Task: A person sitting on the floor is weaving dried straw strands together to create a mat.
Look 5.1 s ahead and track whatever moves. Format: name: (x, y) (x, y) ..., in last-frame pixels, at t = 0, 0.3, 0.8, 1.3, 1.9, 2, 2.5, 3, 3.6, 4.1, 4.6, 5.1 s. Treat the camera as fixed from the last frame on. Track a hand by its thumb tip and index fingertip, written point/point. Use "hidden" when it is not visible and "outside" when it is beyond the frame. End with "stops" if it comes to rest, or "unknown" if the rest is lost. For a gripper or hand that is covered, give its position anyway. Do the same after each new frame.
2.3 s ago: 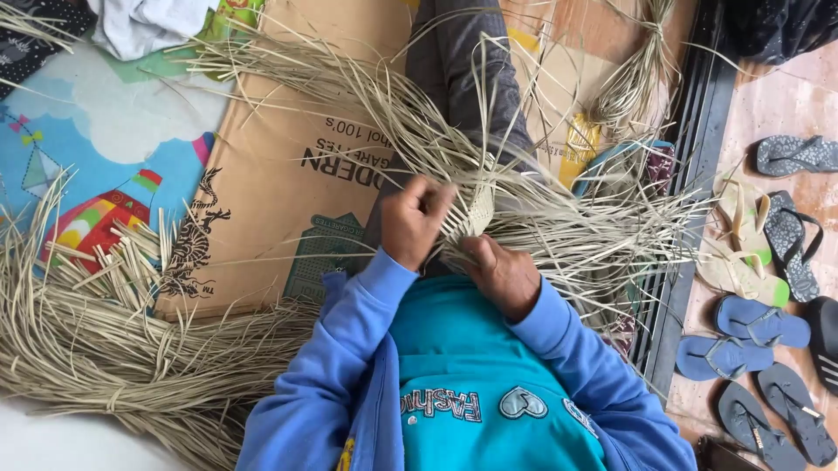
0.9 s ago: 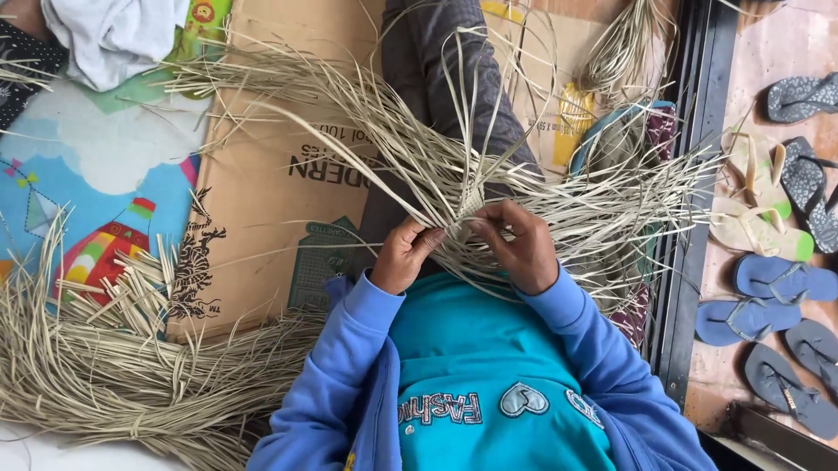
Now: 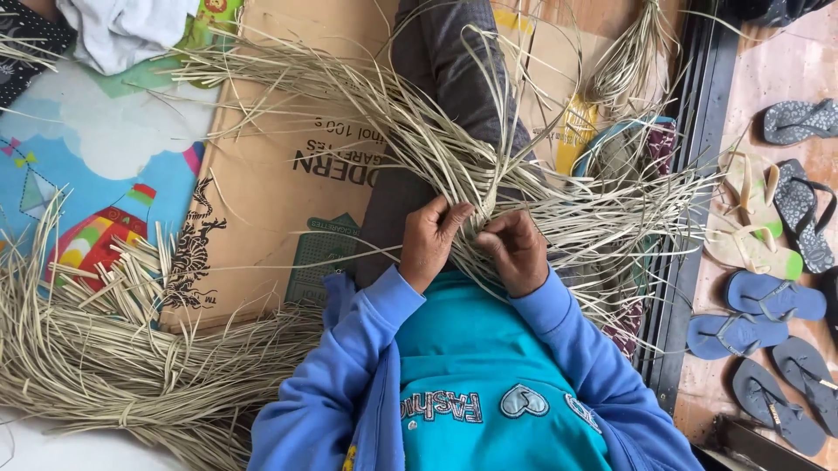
partly woven straw piece with long loose strands: (481, 207) (480, 209) (481, 207) (480, 199) (481, 204) (481, 203) (483, 199) (478, 181) (488, 164) (484, 170) (487, 180) (495, 199)
left hand: (471, 200)/(457, 230) (447, 197)/(449, 223) (457, 225)/(456, 227) (459, 216)/(457, 221) (357, 195)/(371, 161) (394, 225)/(417, 207) (450, 220)/(450, 214) (467, 157)/(461, 154) (455, 147)/(461, 151) (452, 150)/(464, 166) (455, 182)/(468, 188) (499, 219)/(504, 220)
right hand: (478, 236)/(487, 230) (472, 236)/(498, 219) (469, 240)/(493, 220) (447, 271)/(488, 212) (472, 236)/(486, 225) (470, 237)/(485, 225) (468, 245)/(488, 225) (477, 251)/(479, 164) (495, 192)/(495, 155) (492, 204)/(509, 189) (507, 210)/(520, 201) (495, 231)/(490, 209)

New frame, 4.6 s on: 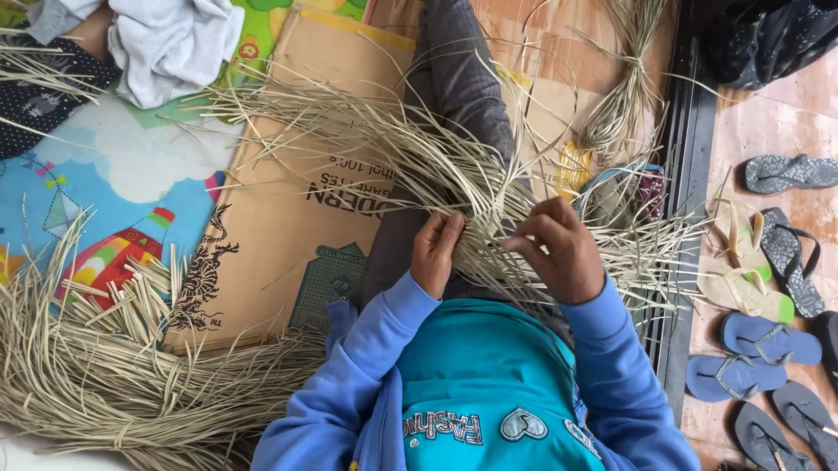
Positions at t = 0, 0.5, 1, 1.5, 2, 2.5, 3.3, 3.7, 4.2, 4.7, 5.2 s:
partly woven straw piece with long loose strands: (484, 217) (491, 232) (489, 227) (500, 236) (494, 232) (488, 237) (487, 238) (488, 228) stops
left hand: (455, 219)/(467, 225) (496, 251)/(500, 251) (487, 235)/(505, 237) (494, 267)/(492, 255) (480, 256)/(475, 246) (473, 239)/(462, 235) (472, 242)/(476, 246) (479, 256)/(480, 250) (473, 254)/(470, 249) (468, 248)/(459, 242) (455, 243)/(442, 238)
right hand: (502, 243)/(515, 235) (492, 262)/(487, 241) (505, 241)/(520, 246) (495, 247)/(498, 248) (488, 246)/(493, 242) (490, 257)/(499, 255) (468, 264)/(470, 256) (463, 253)/(464, 241) (470, 247)/(489, 251) (477, 258)/(494, 267) (599, 244)/(662, 209)

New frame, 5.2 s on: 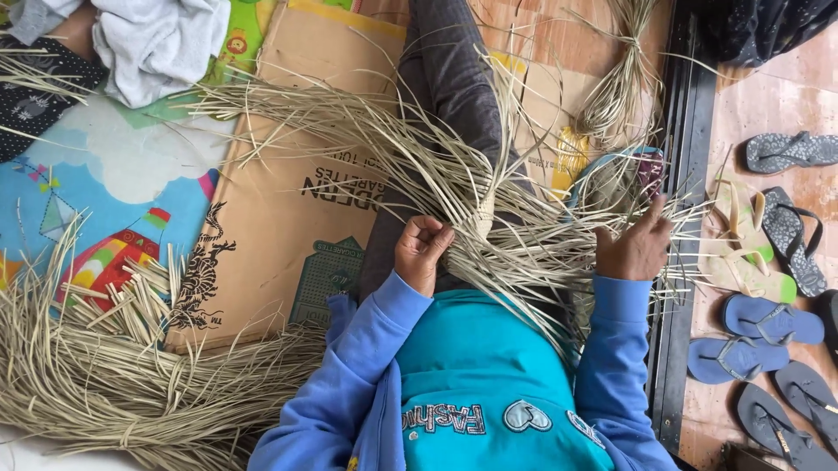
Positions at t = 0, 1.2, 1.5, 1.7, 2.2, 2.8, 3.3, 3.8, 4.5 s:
left hand: (451, 232)/(437, 228) (465, 223)/(463, 223) (482, 239)/(476, 227) (481, 244)/(473, 230) (480, 240)/(474, 230) (468, 230)/(474, 230) (444, 275)/(435, 295) (451, 245)/(445, 249) (455, 254)/(451, 256)
right hand: (598, 231)/(662, 195) (519, 260)/(521, 261) (515, 260)/(518, 252) (495, 225)/(493, 219) (479, 234)/(487, 230) (454, 275)/(468, 225) (462, 262)/(468, 224) (462, 263)/(466, 230) (584, 309)/(610, 266)

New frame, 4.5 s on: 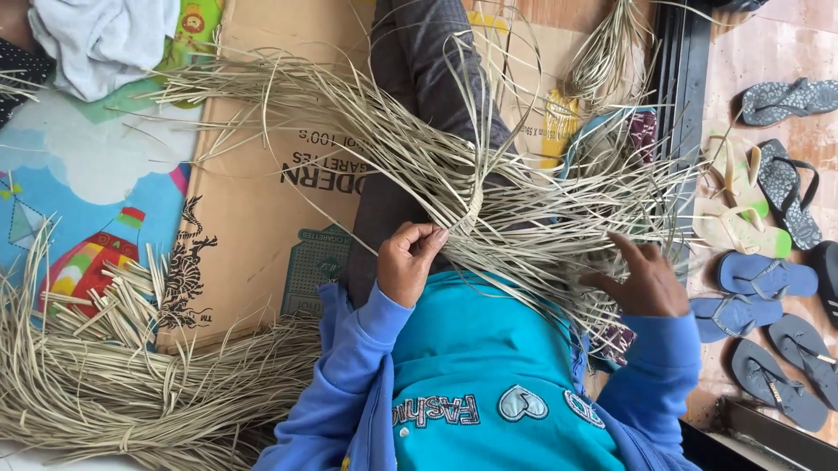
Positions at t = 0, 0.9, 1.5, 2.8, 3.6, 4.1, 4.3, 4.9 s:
partly woven straw piece with long loose strands: (470, 209) (470, 200) (469, 208) (470, 208) (471, 205) (477, 202) (479, 199) (479, 192)
right hand: (584, 280)/(610, 234) (458, 225)/(461, 220) (485, 218)/(487, 195) unknown

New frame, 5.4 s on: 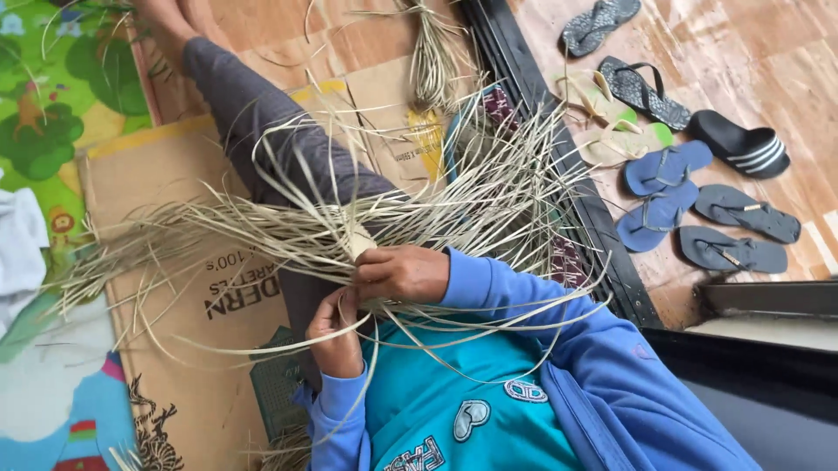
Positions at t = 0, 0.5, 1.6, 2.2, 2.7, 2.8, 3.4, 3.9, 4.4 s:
partly woven straw piece with long loose strands: (357, 247) (354, 241) (352, 241) (358, 259) stops
right hand: (360, 298)/(357, 294) (338, 287)/(341, 281) (348, 285)/(345, 284) (362, 284)/(355, 288) (358, 284)/(355, 280) (362, 288)/(361, 287) (362, 294)/(360, 296) (344, 278)/(345, 274) (367, 282)/(365, 279)

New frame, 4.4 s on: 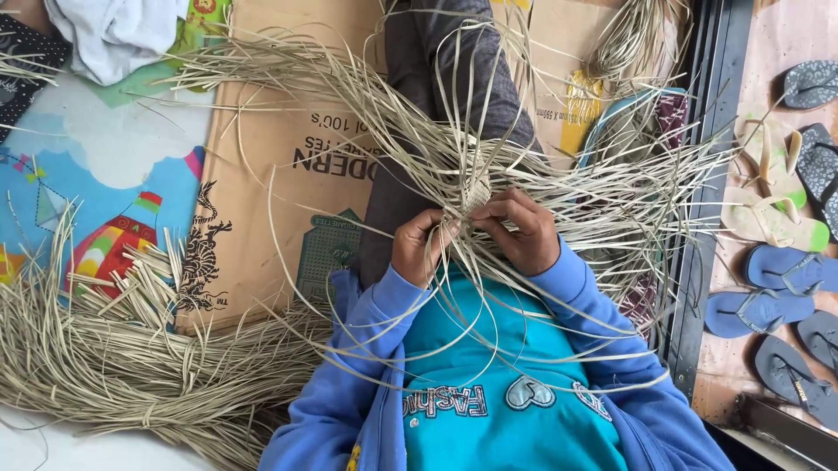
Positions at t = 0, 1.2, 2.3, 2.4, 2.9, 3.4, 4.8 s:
partly woven straw piece with long loose strands: (471, 194) (459, 192) (456, 202) (455, 203) (459, 194) (456, 187) (459, 209)
left hand: (460, 225)/(460, 229) (458, 235)/(458, 238) (432, 227)/(434, 227) (436, 227)/(436, 231) (445, 230)/(442, 236) (455, 240)/(449, 232) (441, 223)/(443, 231)
right hand: (474, 217)/(475, 213) (450, 209)/(448, 206) (463, 234)/(454, 233) (460, 235)/(455, 231) (452, 234)/(456, 227) (449, 219)/(439, 213) (503, 276)/(506, 267)

